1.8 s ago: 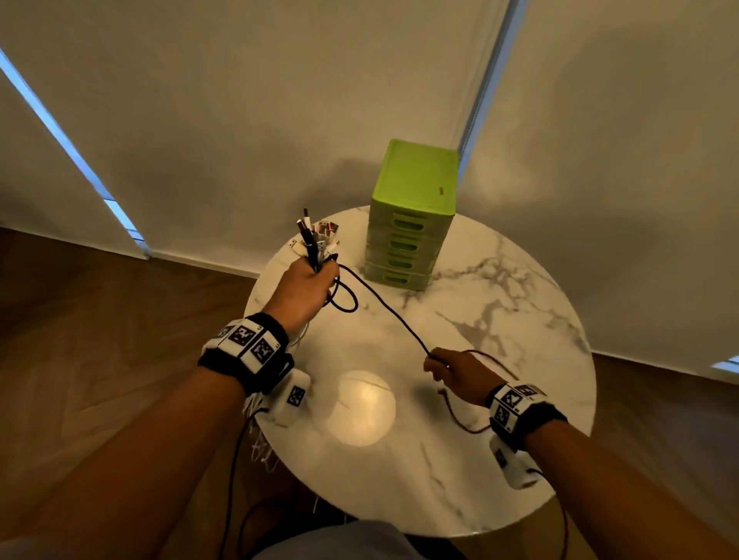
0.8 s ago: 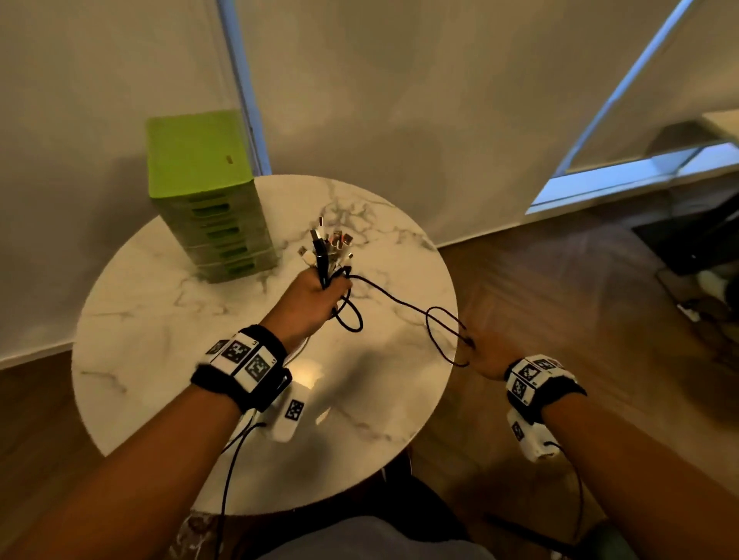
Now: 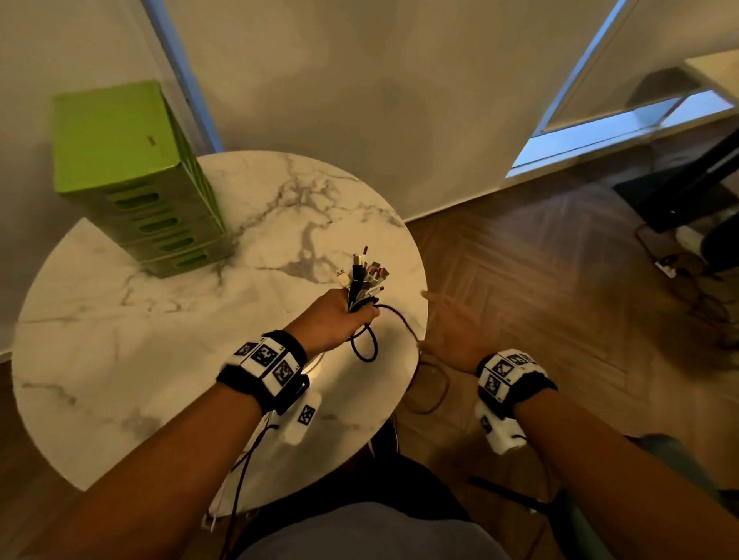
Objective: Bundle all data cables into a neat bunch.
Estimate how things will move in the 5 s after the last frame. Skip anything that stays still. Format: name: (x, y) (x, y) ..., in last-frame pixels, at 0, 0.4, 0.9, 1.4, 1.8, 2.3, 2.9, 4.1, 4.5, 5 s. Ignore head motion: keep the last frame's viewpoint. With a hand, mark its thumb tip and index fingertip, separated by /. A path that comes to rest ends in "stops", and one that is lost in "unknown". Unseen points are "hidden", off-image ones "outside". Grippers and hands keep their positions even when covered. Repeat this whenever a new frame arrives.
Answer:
bundle of black and white data cables: (359, 303) (303, 276) (284, 269) (243, 269) (195, 269) (187, 280) (164, 280) (142, 290) (77, 324) outside
left hand: (378, 305)/(376, 309) (323, 264)/(329, 282) (304, 254)/(311, 282) (256, 250)/(267, 269) (210, 241)/(225, 268) (186, 245)/(209, 270) (147, 246)/(176, 271) (133, 243)/(165, 276) (86, 270)/(118, 311) outside/(31, 408)
right hand: (416, 344)/(423, 300) (382, 311)/(371, 313) (301, 320)/(308, 300) (324, 342)/(319, 306) (254, 278)/(261, 284) (247, 338)/(236, 299) (297, 301)/(302, 285) (175, 354)/(167, 310) (96, 362)/(76, 360) outside

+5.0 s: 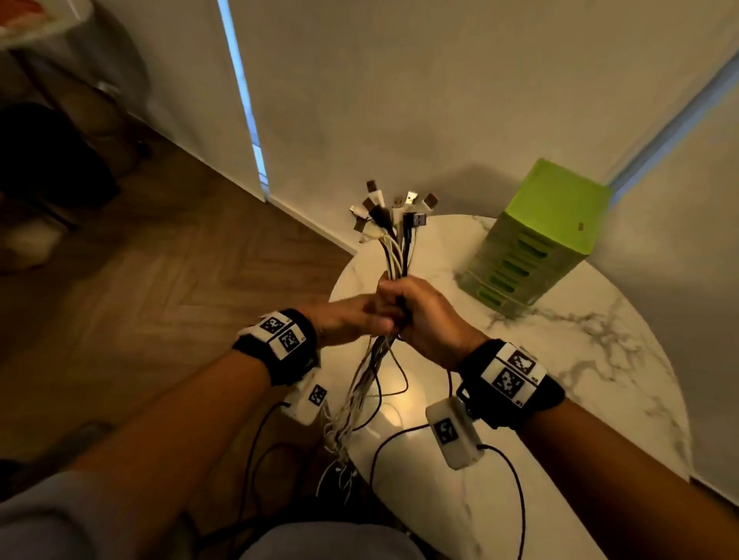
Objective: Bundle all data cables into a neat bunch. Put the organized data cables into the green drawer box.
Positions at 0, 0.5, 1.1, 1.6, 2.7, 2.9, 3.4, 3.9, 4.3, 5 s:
bundle of black and white data cables: (393, 303) (344, 222) (355, 237) (400, 290) (431, 288) (441, 256) (485, 263) (536, 339) (500, 333) (524, 310)
left hand: (412, 323)/(422, 314) (308, 235)/(288, 237) (266, 211)/(256, 206) (359, 307)/(361, 290) (424, 357)/(418, 358) (397, 285)/(379, 281) (420, 286)/(421, 300) (460, 349)/(452, 342) (492, 321)/(486, 306) (470, 297)/(465, 306)
right hand: (382, 281)/(392, 297) (329, 204)/(314, 222) (371, 196)/(378, 207) (408, 250)/(423, 265) (428, 250)/(447, 266) (451, 221)/(457, 238) (505, 193)/(510, 208) (513, 284)/(514, 307) (494, 301)/(468, 311) (530, 288)/(512, 319)

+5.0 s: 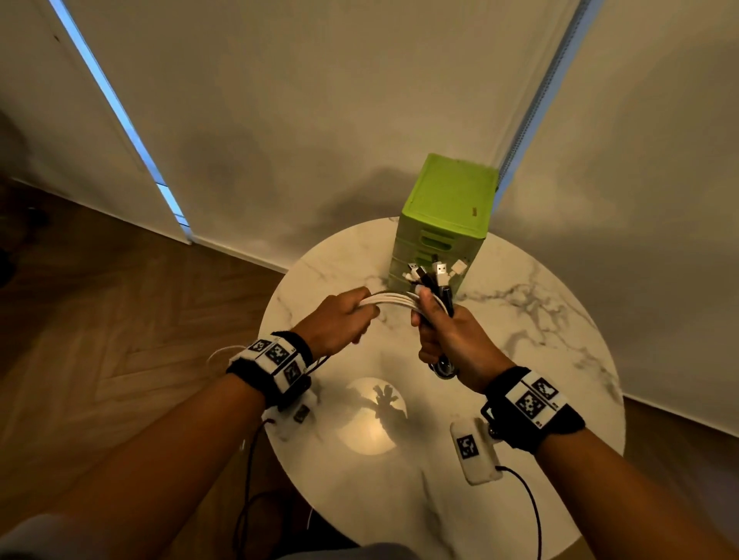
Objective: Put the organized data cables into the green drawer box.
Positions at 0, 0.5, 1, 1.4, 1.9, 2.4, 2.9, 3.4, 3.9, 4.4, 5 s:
bundle of black and white data cables: (427, 309) (382, 318) (372, 320) (385, 307) (411, 269) (386, 290) (345, 269) (364, 312) (397, 300) (377, 304) (391, 293)
left hand: (378, 308)/(374, 318) (370, 291)/(378, 287) (367, 291)/(374, 283) (374, 357)/(376, 325) (381, 359)/(368, 356) (335, 353)/(333, 349) (293, 295)/(293, 292) (344, 314)/(338, 291) (364, 279)/(355, 285) (355, 270)/(361, 272) (381, 275)/(377, 248)
right hand: (424, 288)/(416, 323) (351, 343)/(369, 348) (348, 330)/(350, 338) (361, 313)/(349, 331) (386, 265)/(394, 282) (372, 292)/(389, 309) (325, 260)/(330, 283) (346, 333)/(351, 340) (379, 317)/(393, 326) (339, 324)/(353, 300) (371, 304)/(367, 304)

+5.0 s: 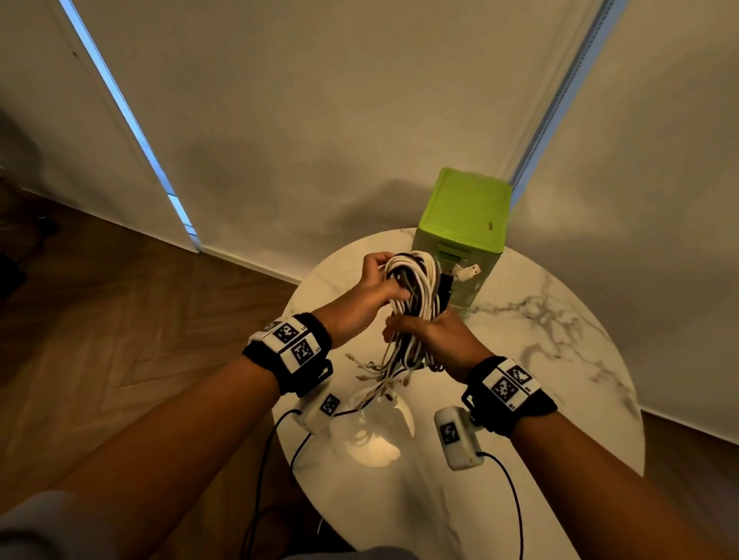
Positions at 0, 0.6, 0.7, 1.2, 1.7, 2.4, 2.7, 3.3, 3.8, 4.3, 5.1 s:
bundle of black and white data cables: (413, 309) (446, 285) (453, 278) (471, 263) (459, 301) (461, 320) (463, 329) (470, 343) (459, 339) (476, 331) (473, 341)
left hand: (405, 292)/(399, 264) (396, 346)/(395, 328) (400, 347)/(401, 319) (396, 285)/(439, 319) (416, 296)/(429, 304) (436, 318)/(434, 322) (435, 317)/(435, 330) (417, 292)/(420, 299) (438, 282)/(466, 285) (431, 266)/(466, 288) (424, 308)/(414, 320)
right hand: (393, 320)/(389, 320) (411, 287)/(420, 308) (417, 280)/(427, 299) (431, 266)/(438, 282) (431, 307)/(426, 315) (431, 334)/(422, 326) (439, 352)/(431, 345) (451, 364)/(442, 356) (435, 353)/(435, 336) (446, 343)/(438, 347) (460, 363)/(443, 354)

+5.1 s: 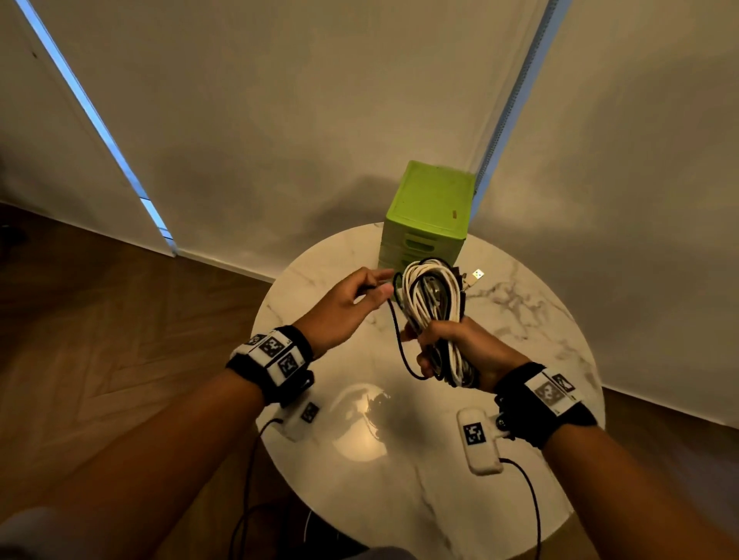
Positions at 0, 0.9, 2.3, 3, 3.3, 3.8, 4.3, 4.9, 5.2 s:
bundle of black and white data cables: (434, 319) (436, 321) (428, 306) (429, 307) (444, 303) (470, 296) (468, 297) (444, 301) (454, 305)
left hand: (388, 290)/(379, 302) (400, 247)/(394, 259) (400, 256)/(410, 264) (406, 229)/(429, 248) (417, 218)/(435, 236) (419, 237)/(419, 246) (419, 302)/(420, 296) (417, 310)/(422, 293) (427, 310)/(435, 295)
right hand: (422, 339)/(409, 333) (406, 339)/(402, 328) (409, 327)/(411, 306) (406, 328)/(404, 313) (411, 320)/(408, 306) (439, 307)/(441, 311) (439, 310)/(437, 309) (423, 326)/(422, 295) (431, 322)/(429, 315)

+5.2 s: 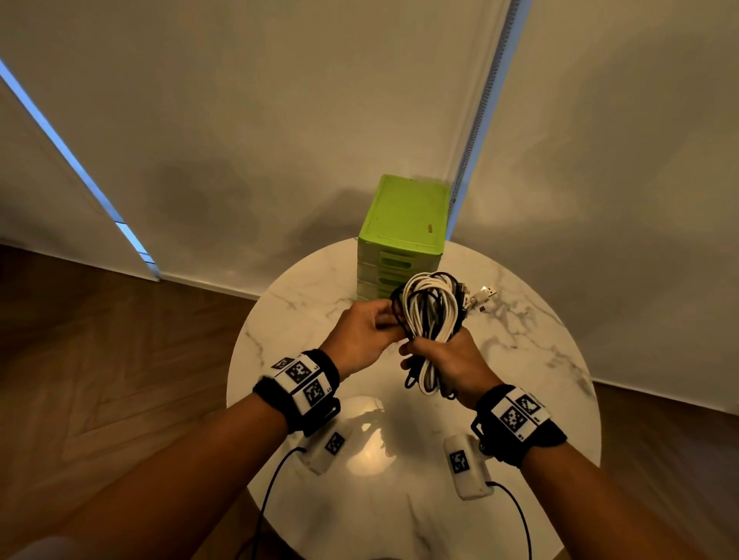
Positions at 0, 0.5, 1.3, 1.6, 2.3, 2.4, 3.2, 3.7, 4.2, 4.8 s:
bundle of black and white data cables: (431, 328) (422, 344) (449, 327) (451, 336) (425, 375) (422, 379) (373, 333) (374, 334) (380, 338) (378, 338)
clear plastic drawer with green handle: (386, 309) (386, 309) (386, 309) (388, 307) (379, 344) stops
left hand: (403, 335)/(410, 318) (437, 326)/(441, 332) (387, 312)/(391, 317) (388, 308)/(392, 314) (373, 372)/(382, 380) (369, 376)/(379, 384) (345, 365)/(341, 357) (348, 344)/(350, 333) (390, 327)/(403, 316) (383, 310)/(398, 312)
right hand: (408, 348)/(407, 339) (401, 360)/(408, 345) (426, 339)/(429, 338) (429, 348)/(432, 341) (408, 391)/(409, 388) (404, 395)/(406, 391) (358, 337)/(367, 343) (356, 336)/(367, 344) (365, 337)/(368, 337) (370, 339)/(396, 309)

